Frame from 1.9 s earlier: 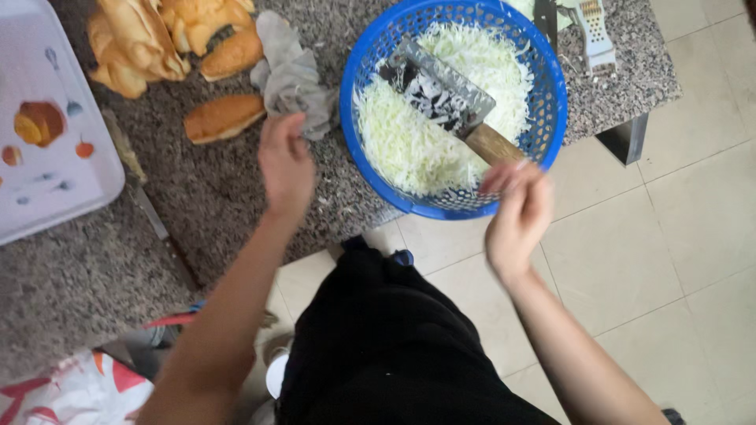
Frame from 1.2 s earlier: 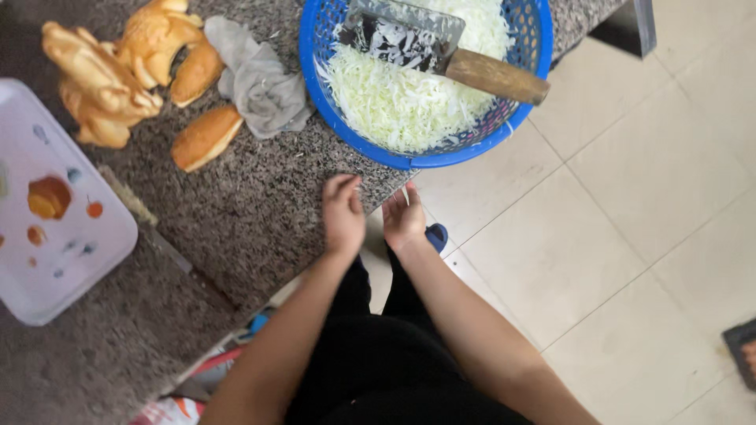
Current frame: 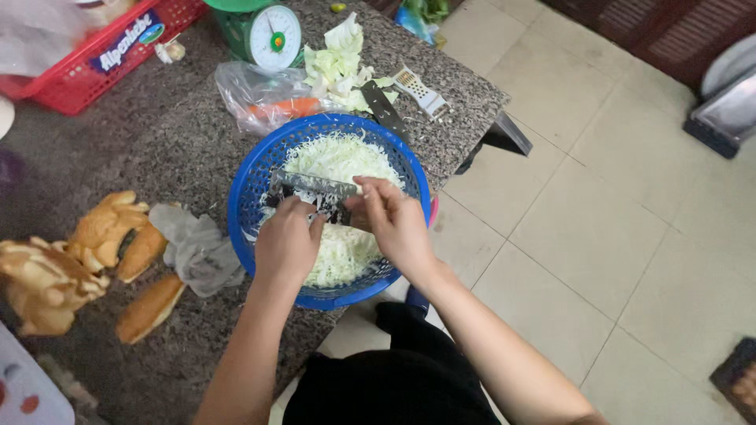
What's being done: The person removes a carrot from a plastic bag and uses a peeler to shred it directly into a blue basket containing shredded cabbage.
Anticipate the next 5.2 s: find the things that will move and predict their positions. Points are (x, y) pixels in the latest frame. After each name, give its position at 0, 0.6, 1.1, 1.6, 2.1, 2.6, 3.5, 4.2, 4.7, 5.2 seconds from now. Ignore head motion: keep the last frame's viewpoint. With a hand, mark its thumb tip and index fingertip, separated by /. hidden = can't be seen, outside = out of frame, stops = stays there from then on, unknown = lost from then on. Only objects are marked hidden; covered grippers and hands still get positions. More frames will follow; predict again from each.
orange carrot: (286, 109) (286, 109) (294, 100) (298, 84) (300, 92) (282, 98) (291, 142) (367, 148) (383, 138) (320, 139)
clear plastic bag: (262, 94) (262, 94) (282, 87) (270, 74) (300, 92) (285, 89) (266, 90) (351, 25) outside (258, 80)
blue basket of shredded cabbage: (330, 210) (319, 215) (265, 233) stops
wide slicer cleaver with wooden handle: (331, 203) (274, 203) stops
left hand: (322, 220)/(312, 200) (279, 130)/(279, 120) (281, 91)/(262, 91) (301, 62)/(295, 70) (296, 74)/(302, 71) (309, 88)/(315, 76) (271, 53)/(269, 53) (386, 75)/(391, 61) (371, 57)/(361, 64) (256, 76)/(256, 80)
right hand: (362, 189)/(365, 164) (377, 146)/(402, 130) (387, 135)/(382, 136) (320, 74)/(316, 54) (364, 73)/(360, 69) (343, 56)/(355, 28) (324, 102)/(316, 95) outside outside outside

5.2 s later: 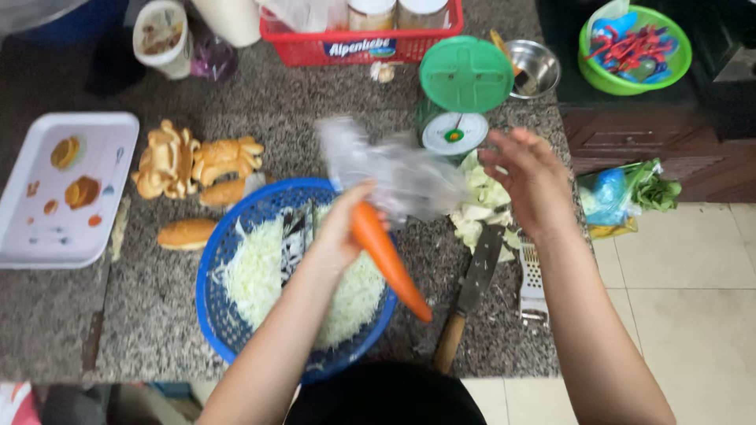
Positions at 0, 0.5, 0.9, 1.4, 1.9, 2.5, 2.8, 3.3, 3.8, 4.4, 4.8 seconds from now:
orange carrot: (387, 260) (358, 162) (367, 187) (399, 175) (415, 251) (425, 291) (424, 295) (425, 284) (425, 278) (426, 290) (427, 304)
clear plastic bag: (392, 175) (368, 117) stops
long dark knife with wooden handle: (470, 293) (470, 293) (470, 293) (470, 293) (476, 287) (477, 294) (537, 292) (547, 301) (553, 287) stops
white peeler-grater: (533, 281) (533, 281) (533, 281) (533, 281) (533, 281) (533, 281) (533, 281) (533, 281) (533, 281) (524, 294) (530, 297)
green kitchen scale: (461, 102) (459, 94) (462, 66) (436, 62) (438, 112) stops
left hand: (367, 189)/(371, 187) (344, 106)/(346, 114) (362, 140)/(361, 145) (383, 118)/(386, 132) (406, 205)/(415, 212) (427, 244)/(448, 261) (424, 250)/(447, 269) (423, 247)/(449, 263) (428, 244)/(448, 261) (421, 245)/(445, 255) (431, 241)/(456, 257)
right hand: (510, 143)/(514, 129) (483, 99)/(480, 88) (491, 62)/(487, 57) (456, 61)/(456, 56) (469, 291)/(475, 284) (441, 331)/(478, 313) (526, 342)/(554, 324) (540, 346)/(553, 326) (550, 330)/(566, 311) (504, 312)/(541, 288) (542, 313)/(576, 294)

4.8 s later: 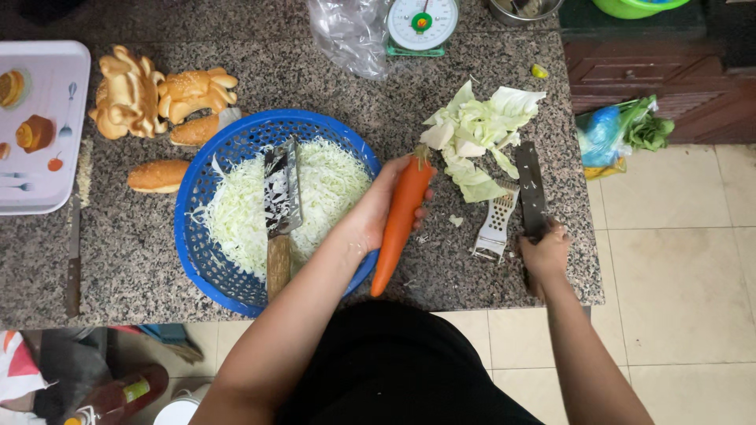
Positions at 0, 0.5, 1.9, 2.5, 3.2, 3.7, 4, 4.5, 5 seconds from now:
orange carrot: (402, 222) (432, 182) (441, 183) (445, 184) (440, 188) (392, 206) (412, 219) (426, 214) (434, 208)
long dark knife with wooden handle: (533, 210) (520, 228) (491, 192) (510, 186) (502, 181) (502, 183) (507, 180) (508, 182) (561, 210)
left hand: (405, 155)/(432, 173) (456, 176)/(444, 189) (471, 199)/(461, 187) (470, 204)/(460, 176) (474, 203)/(450, 203) (448, 209)/(417, 192) (468, 228)/(429, 217) (414, 149)/(437, 180) (425, 157)/(443, 168)
right hand: (521, 236)/(556, 216) (524, 207)/(515, 187) (478, 219)/(481, 175) (478, 212)/(481, 170) (468, 203)/(467, 168) (461, 190)/(447, 173) (466, 171)/(451, 170) (479, 152)/(472, 181) (532, 224)/(564, 209)

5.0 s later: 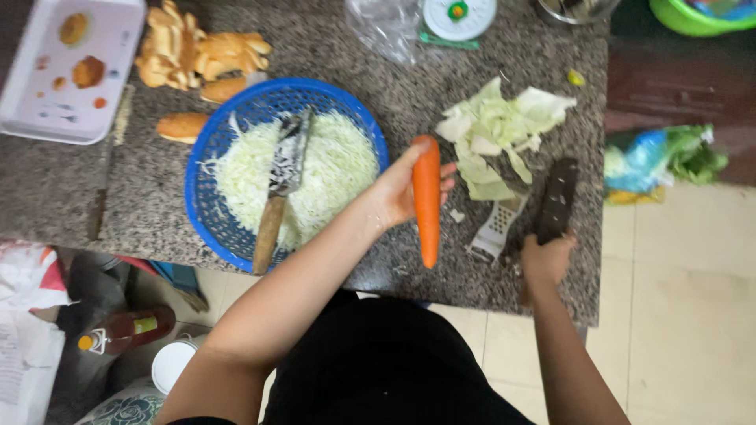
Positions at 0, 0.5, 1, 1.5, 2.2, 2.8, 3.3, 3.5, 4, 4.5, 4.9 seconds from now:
orange carrot: (426, 198) (437, 183) (434, 197) (438, 191) (435, 187) (439, 161) (422, 130) (433, 166) (415, 132) (417, 136) (434, 172)
white peeler-grater: (497, 227) (500, 215) (480, 176) (492, 144) (441, 144) (461, 145) (439, 213) (468, 143) (444, 195) (424, 219) (466, 134)
left hand: (426, 146)/(444, 161) (434, 130)/(459, 147) (472, 166)/(470, 174) (466, 178)/(459, 163) (439, 122)/(471, 139) (432, 97)/(461, 125) (409, 69)/(437, 89) (433, 99)/(462, 128) (396, 69)/(428, 95) (403, 72)/(427, 96) (442, 97)/(464, 128)
right hand: (533, 237)/(571, 228) (468, 240)/(516, 223) (512, 259)/(531, 213) (497, 188)/(486, 189) (450, 193)/(482, 173) (454, 194)/(482, 175) (427, 261)/(455, 235) (454, 199)/(481, 178) (434, 251)/(463, 228) (415, 267)/(440, 240) (450, 178)/(477, 159)

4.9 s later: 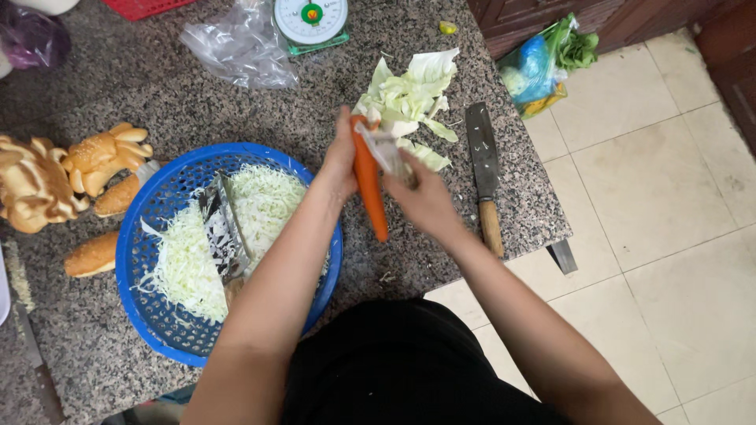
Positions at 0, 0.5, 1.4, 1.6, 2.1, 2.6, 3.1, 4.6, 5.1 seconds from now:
orange carrot: (367, 178) (357, 178) (361, 168) (336, 156) (350, 159) (368, 183) (337, 160) (214, 239) (230, 237)
blue basket of shredded cabbage: (229, 254) (229, 254) (229, 254) (229, 254) (229, 254) (229, 254) (229, 254) (222, 258) (252, 243)
white peeler-grater: (385, 152) (393, 167) (388, 186) (405, 246) (390, 217) (383, 144) (413, 207) (418, 220) (418, 220)
left hand: (338, 107)/(374, 125) (322, 107)/(365, 129) (335, 109)/(366, 124) (297, 101)/(329, 116) (319, 106)/(352, 120) (344, 109)/(379, 126) (293, 102)/(337, 116) (117, 254)/(163, 233) (147, 265)/(190, 251)
right hand: (386, 181)/(401, 150) (393, 192)/(409, 166) (392, 215)/(403, 185) (408, 276)/(415, 237) (395, 249)/(406, 215) (385, 171)/(402, 143) (412, 237)/(426, 200) (305, 278)/(319, 255) (408, 187)/(420, 172)

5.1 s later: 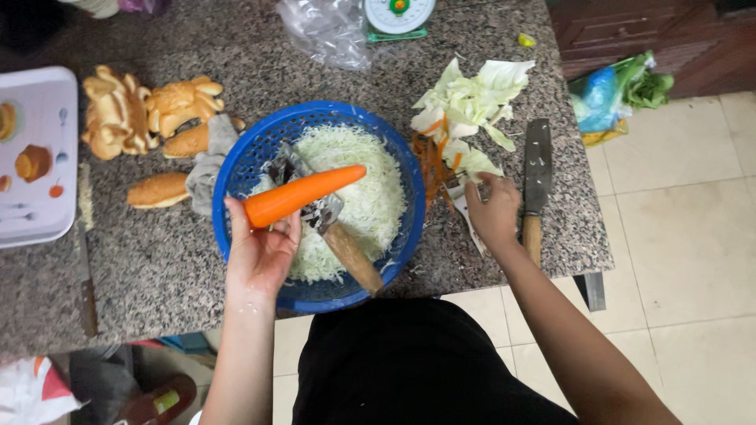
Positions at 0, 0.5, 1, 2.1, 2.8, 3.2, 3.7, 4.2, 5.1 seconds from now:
orange carrot: (300, 195) (378, 161) (407, 171) (354, 185) (246, 212) (259, 221) (259, 218) (217, 239) (228, 235)
blue basket of shredded cabbage: (319, 207) (319, 207) (319, 207) (319, 207) (318, 215) (300, 213) stops
wide slicer cleaver with wooden handle: (321, 220) (321, 220) (321, 220) (321, 220) (321, 220) (289, 225) (341, 205) (346, 200) (346, 200)
long dark knife with wooden handle: (535, 191) (542, 184) (492, 142) (519, 152) (518, 195) (518, 195) (518, 195) (518, 195) hidden
white peeler-grater: (468, 213) (468, 213) (468, 213) (468, 213) (468, 213) (468, 213) (468, 213) (434, 197) (180, 304)
left hand: (226, 204)/(262, 200) (328, 166)/(339, 167) (359, 165)/(369, 167) (321, 209)/(343, 208) (226, 211)/(264, 212) (248, 213)/(277, 221) (253, 206)/(277, 218) (203, 223)/(234, 227) (196, 222)/(233, 213)
right hand: (467, 182)/(481, 170) (519, 211)/(562, 190) (511, 163)/(484, 145) (509, 161)/(516, 161) (420, 212)/(429, 186) (325, 270)/(351, 227) (369, 260)/(376, 231) (424, 202)/(451, 175) (206, 287)/(161, 308)

